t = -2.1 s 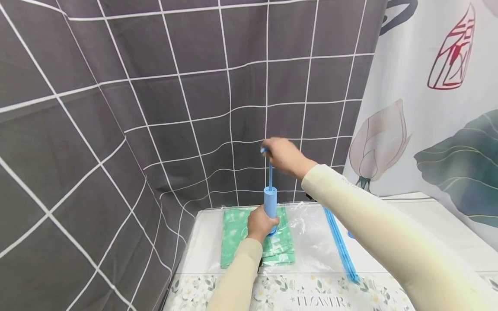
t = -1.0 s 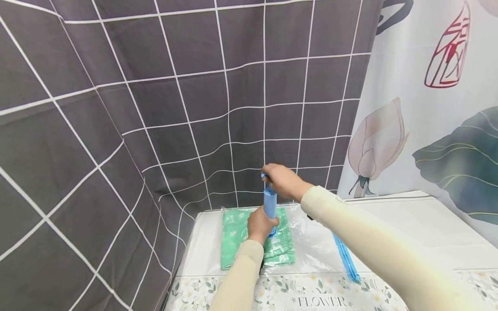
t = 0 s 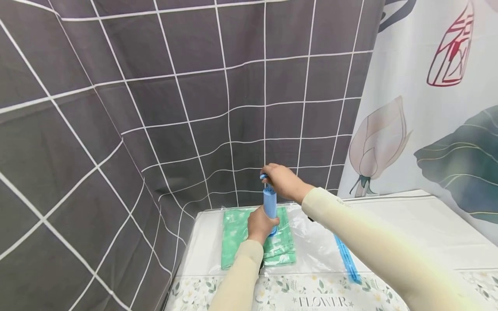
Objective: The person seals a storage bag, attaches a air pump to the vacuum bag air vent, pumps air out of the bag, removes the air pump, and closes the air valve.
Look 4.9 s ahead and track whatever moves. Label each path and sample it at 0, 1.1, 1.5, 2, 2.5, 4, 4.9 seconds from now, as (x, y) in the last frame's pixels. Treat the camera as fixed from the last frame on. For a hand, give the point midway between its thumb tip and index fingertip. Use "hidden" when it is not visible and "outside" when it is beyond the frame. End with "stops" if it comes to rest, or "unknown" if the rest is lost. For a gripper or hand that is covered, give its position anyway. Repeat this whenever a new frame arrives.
right hand: (264, 179) (268, 157) (269, 143) (266, 182) (268, 186) (263, 172) (265, 182)

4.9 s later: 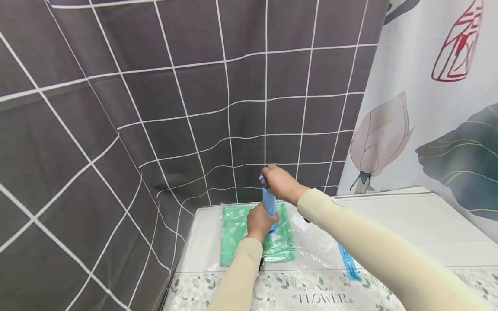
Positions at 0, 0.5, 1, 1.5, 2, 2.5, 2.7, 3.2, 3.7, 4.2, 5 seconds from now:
right hand: (265, 179) (267, 137) (267, 163) (265, 184) (263, 178) (264, 134) (267, 133) (263, 164) (265, 183) stops

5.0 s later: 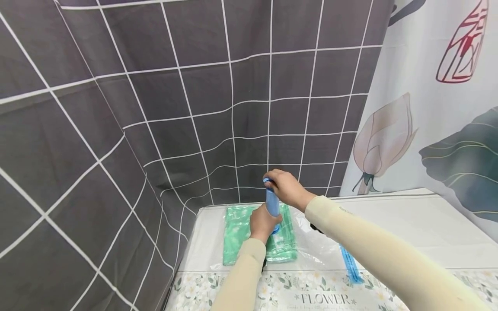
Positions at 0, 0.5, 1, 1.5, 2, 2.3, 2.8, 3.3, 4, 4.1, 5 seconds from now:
right hand: (267, 182) (268, 141) (265, 138) (266, 172) (268, 183) (268, 175) (268, 135) (266, 157) (269, 183) stops

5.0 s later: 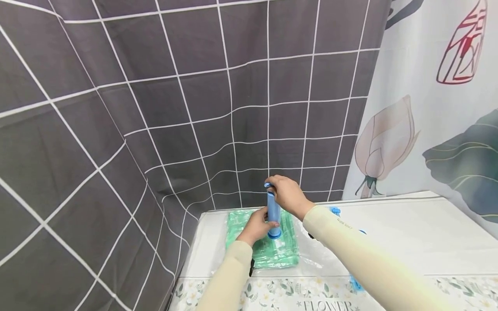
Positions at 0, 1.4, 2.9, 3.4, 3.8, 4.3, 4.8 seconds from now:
left hand: (281, 217) (254, 232) (279, 212) (278, 212) (279, 214) (280, 213) (281, 208)
right hand: (270, 187) (276, 197) (278, 194) (276, 195) (274, 191) stops

